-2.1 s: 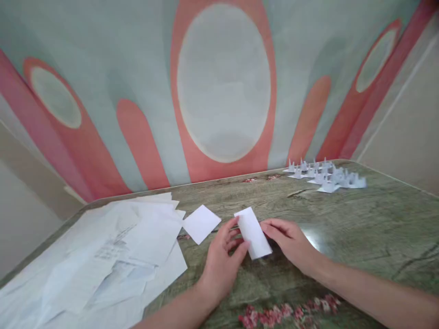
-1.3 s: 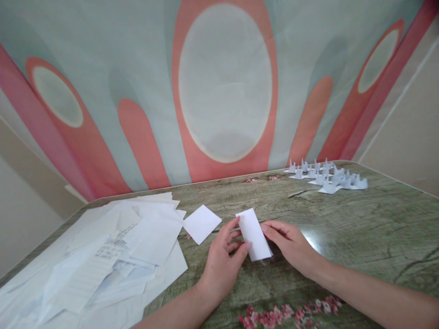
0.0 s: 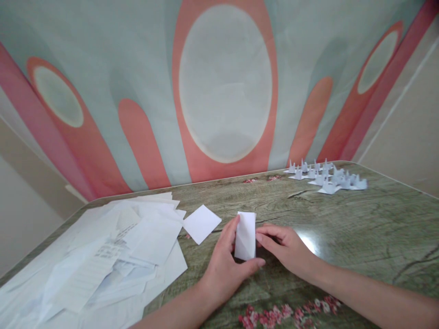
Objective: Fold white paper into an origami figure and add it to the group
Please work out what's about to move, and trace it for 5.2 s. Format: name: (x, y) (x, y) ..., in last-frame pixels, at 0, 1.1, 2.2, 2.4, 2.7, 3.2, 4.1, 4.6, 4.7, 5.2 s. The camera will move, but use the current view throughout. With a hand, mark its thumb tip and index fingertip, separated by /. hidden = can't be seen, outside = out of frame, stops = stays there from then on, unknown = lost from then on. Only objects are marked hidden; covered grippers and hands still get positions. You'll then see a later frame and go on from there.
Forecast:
left hand: (260, 262)/(240, 217) (240, 235)/(241, 219) (238, 256)/(252, 245) (240, 254)/(252, 244) (243, 256)/(253, 245) (245, 248)/(252, 248) (274, 290)/(269, 249) (275, 298)/(266, 248) (274, 297)/(265, 248) (267, 284)/(266, 246)
right hand: (258, 237)/(249, 239) (262, 228)/(254, 230) (265, 231)/(259, 234) (265, 234)/(259, 238) (260, 248)/(254, 244) (262, 246)/(257, 246) (264, 230)/(271, 238) (264, 230)/(261, 225) (263, 228)/(260, 227) (265, 240)/(260, 233)

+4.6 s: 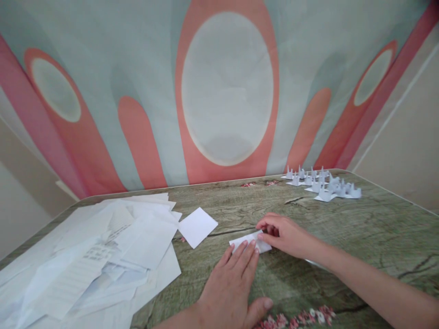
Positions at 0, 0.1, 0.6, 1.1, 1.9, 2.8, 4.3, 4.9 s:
left hand: (271, 307)/(263, 255) (270, 306)/(262, 255) (263, 292)/(263, 252) (243, 263)/(253, 254) (247, 268)/(253, 257) (245, 267)/(250, 259) (243, 265)/(250, 252) (243, 267)/(250, 252)
right hand: (261, 236)/(258, 231) (260, 234)/(257, 233) (262, 246)/(257, 238) (265, 254)/(260, 240) (263, 258)/(256, 241) (260, 261)/(253, 243) (264, 263)/(253, 258) (263, 264)/(255, 260)

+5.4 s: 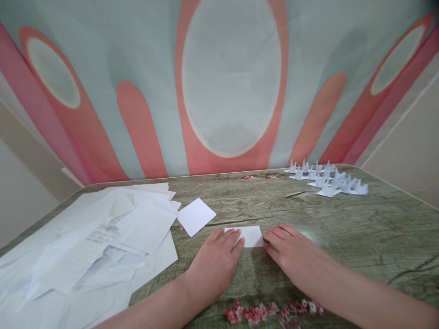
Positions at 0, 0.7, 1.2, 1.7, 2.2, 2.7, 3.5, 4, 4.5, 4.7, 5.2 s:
white folded origami paper: (246, 237) (244, 236) (244, 237) (243, 237) (244, 238) (244, 238) (263, 221) (255, 223) (252, 221) (252, 222) (256, 227)
left hand: (235, 259)/(245, 243) (239, 262)/(248, 245) (233, 257)/(237, 247) (225, 258)/(227, 248) (222, 258)/(227, 248) (224, 258)/(230, 251) (249, 221)/(245, 204) (250, 226)/(252, 215) (246, 221)/(248, 213) (247, 222)/(248, 213) (253, 229)/(255, 216)
right hand: (270, 250)/(268, 250) (260, 255)/(254, 247) (261, 254)/(255, 250) (268, 251)/(266, 255) (270, 246)/(268, 254) (249, 248)/(243, 227) (266, 212)/(257, 218) (265, 218)/(255, 226) (265, 220)/(265, 213) (264, 223)/(261, 215) (263, 227)/(256, 217)

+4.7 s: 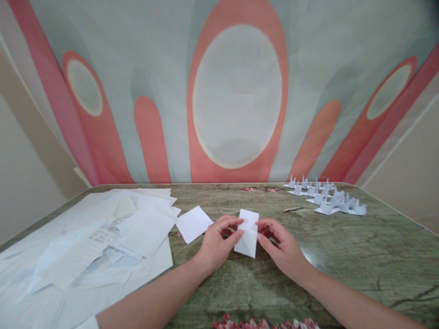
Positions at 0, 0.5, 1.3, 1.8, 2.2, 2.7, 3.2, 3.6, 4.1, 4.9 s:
white folded origami paper: (248, 233) (251, 239) (252, 246) (250, 248) (255, 251) (255, 252) (253, 251) (255, 247) (257, 232) (254, 233)
left hand: (243, 232)/(245, 224) (248, 240)/(251, 228) (250, 246)/(255, 233) (251, 242)/(252, 232) (251, 242)/(249, 240) (252, 241)/(247, 235) (249, 239)/(246, 234) (251, 241)/(250, 243) (244, 235)/(246, 232) (245, 235)/(248, 227)
right hand: (259, 235)/(257, 227) (258, 239)/(252, 228) (257, 246)/(247, 238) (259, 239)/(251, 236) (258, 238)/(255, 235) (260, 240)/(258, 230) (256, 238)/(255, 241) (260, 232)/(259, 238) (266, 224)/(264, 231) (262, 233)/(263, 238)

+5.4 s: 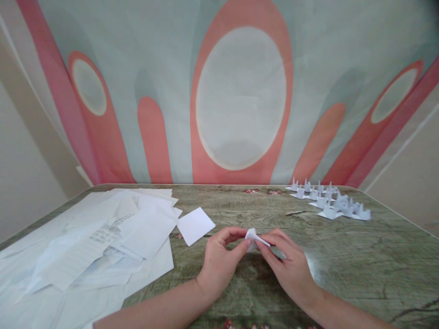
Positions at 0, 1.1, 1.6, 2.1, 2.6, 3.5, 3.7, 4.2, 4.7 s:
white folded origami paper: (255, 239) (254, 245) (254, 247) (255, 248) (254, 250) (259, 263) (255, 254) (255, 250) (250, 246)
left hand: (251, 241)/(249, 235) (249, 242)/(249, 243) (251, 244)/(253, 247) (251, 247)/(254, 247) (252, 246)/(251, 241) (256, 250)/(258, 261) (252, 244)/(254, 252) (251, 243)/(253, 250) (246, 236)/(246, 243)
right hand: (261, 246)/(256, 244) (260, 244)/(253, 240) (260, 248)/(251, 242) (261, 250)/(254, 249) (261, 249)/(255, 249) (258, 246)/(256, 252) (256, 243)/(255, 252) (253, 252)/(252, 245) (251, 255)/(249, 251)

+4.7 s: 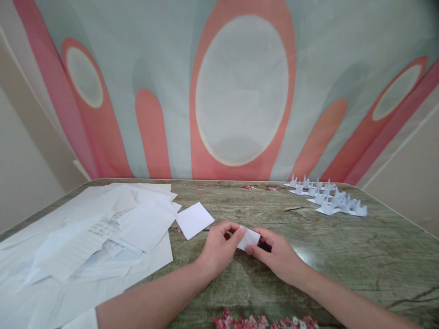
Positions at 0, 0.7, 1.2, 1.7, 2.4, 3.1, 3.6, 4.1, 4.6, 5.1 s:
white folded origami paper: (248, 240) (247, 242) (246, 246) (247, 245) (245, 247) (248, 249) (252, 243) stops
left hand: (245, 230)/(244, 237) (245, 229)/(244, 238) (247, 230)/(247, 242) (245, 229)/(248, 238) (246, 232)/(246, 241) (249, 235)/(249, 242) (247, 232)/(247, 243) (243, 232)/(246, 225) (245, 242)/(255, 237) (257, 273)/(254, 248)
right hand: (249, 249)/(247, 245) (263, 242)/(251, 231) (261, 245)/(249, 241) (259, 235)/(253, 237) (251, 243)/(256, 252) (254, 239)/(259, 251) (257, 234)/(259, 246) (259, 230)/(256, 225) (258, 233)/(257, 235) (259, 236)/(257, 240)

